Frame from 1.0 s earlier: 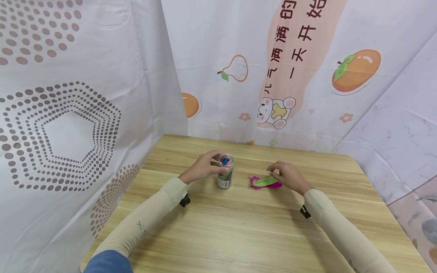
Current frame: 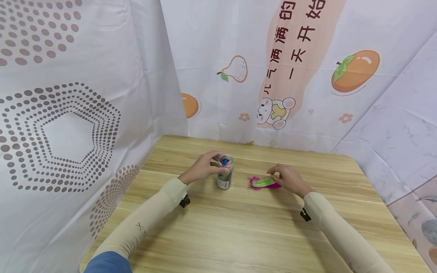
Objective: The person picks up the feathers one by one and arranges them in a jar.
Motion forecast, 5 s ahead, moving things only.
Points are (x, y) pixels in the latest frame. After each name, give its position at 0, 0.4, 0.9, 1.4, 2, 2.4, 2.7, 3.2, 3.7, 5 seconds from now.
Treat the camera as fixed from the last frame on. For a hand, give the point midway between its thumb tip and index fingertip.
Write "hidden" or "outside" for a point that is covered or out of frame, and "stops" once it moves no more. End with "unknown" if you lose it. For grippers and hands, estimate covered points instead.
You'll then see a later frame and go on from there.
green feather: (264, 183) (264, 183) (264, 183) (265, 182) (264, 180) (265, 180) (267, 178) (267, 172) (266, 169) (261, 158)
right hand: (269, 177) (270, 178) (272, 179) (275, 179) (276, 180) (278, 180) (280, 177) (281, 172) (281, 168) (278, 158)

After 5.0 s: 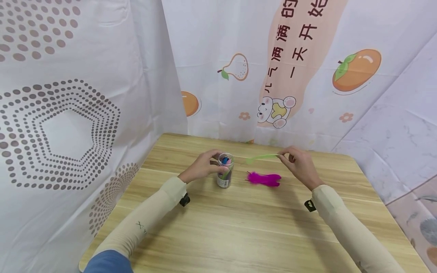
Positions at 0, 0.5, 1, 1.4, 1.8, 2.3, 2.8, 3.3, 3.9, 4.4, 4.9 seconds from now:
green feather: (261, 157) (257, 152) (251, 150) (245, 149) (239, 149) (232, 154) (226, 160) (224, 164) (224, 167) stops
right hand: (279, 157) (276, 152) (271, 150) (264, 148) (253, 148) (240, 151) (227, 156) (223, 156) (223, 158) (229, 153) (242, 161)

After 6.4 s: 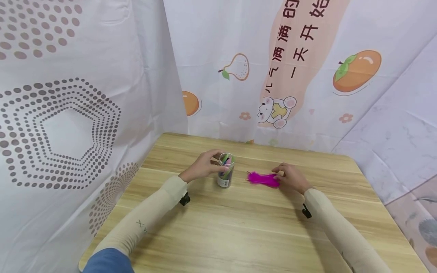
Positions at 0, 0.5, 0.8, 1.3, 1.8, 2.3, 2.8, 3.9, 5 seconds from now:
magenta feather: (264, 177) (263, 177) (264, 176) (264, 177) (265, 175) (266, 175) (264, 170) (262, 159) (256, 148)
right hand: (274, 176) (274, 180) (276, 181) (276, 181) (279, 177) (279, 175) (280, 171) (279, 159) (274, 149)

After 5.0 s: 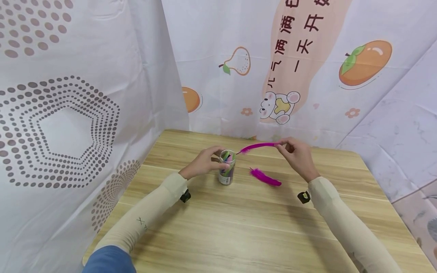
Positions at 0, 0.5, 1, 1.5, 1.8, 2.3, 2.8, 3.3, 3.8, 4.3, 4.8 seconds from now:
magenta feather: (257, 146) (250, 142) (243, 143) (241, 147) (237, 151) (230, 156) (226, 158) stops
right hand: (276, 146) (269, 142) (261, 142) (252, 146) (246, 150) (233, 154) (226, 155) (224, 157) (230, 151) (245, 156) (259, 163)

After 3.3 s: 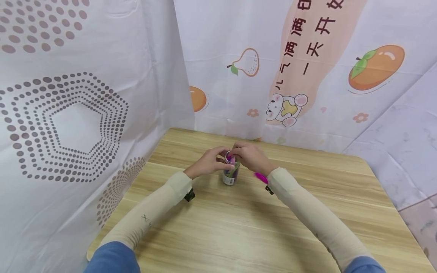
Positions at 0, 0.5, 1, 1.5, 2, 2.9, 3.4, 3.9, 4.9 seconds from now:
magenta feather: (262, 178) (262, 178) (262, 178) (262, 178) (262, 178) (262, 178) (272, 182) (270, 182) (272, 177)
right hand: (230, 157) (236, 152) (250, 158) (264, 165) (274, 175) (281, 183) (278, 189) (279, 191) (282, 180)

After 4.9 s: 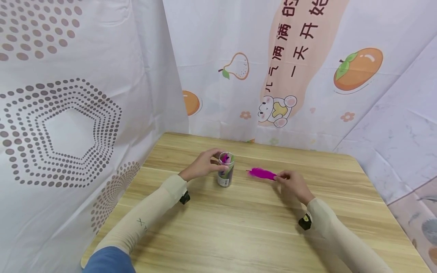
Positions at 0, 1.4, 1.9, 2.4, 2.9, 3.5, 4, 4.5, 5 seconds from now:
magenta feather: (262, 174) (261, 160) (256, 156) (251, 151) (244, 148) (237, 147) (237, 147) (239, 148) (228, 154)
right hand: (275, 179) (274, 165) (271, 160) (265, 156) (258, 151) (251, 148) (250, 147) (251, 148) (232, 152)

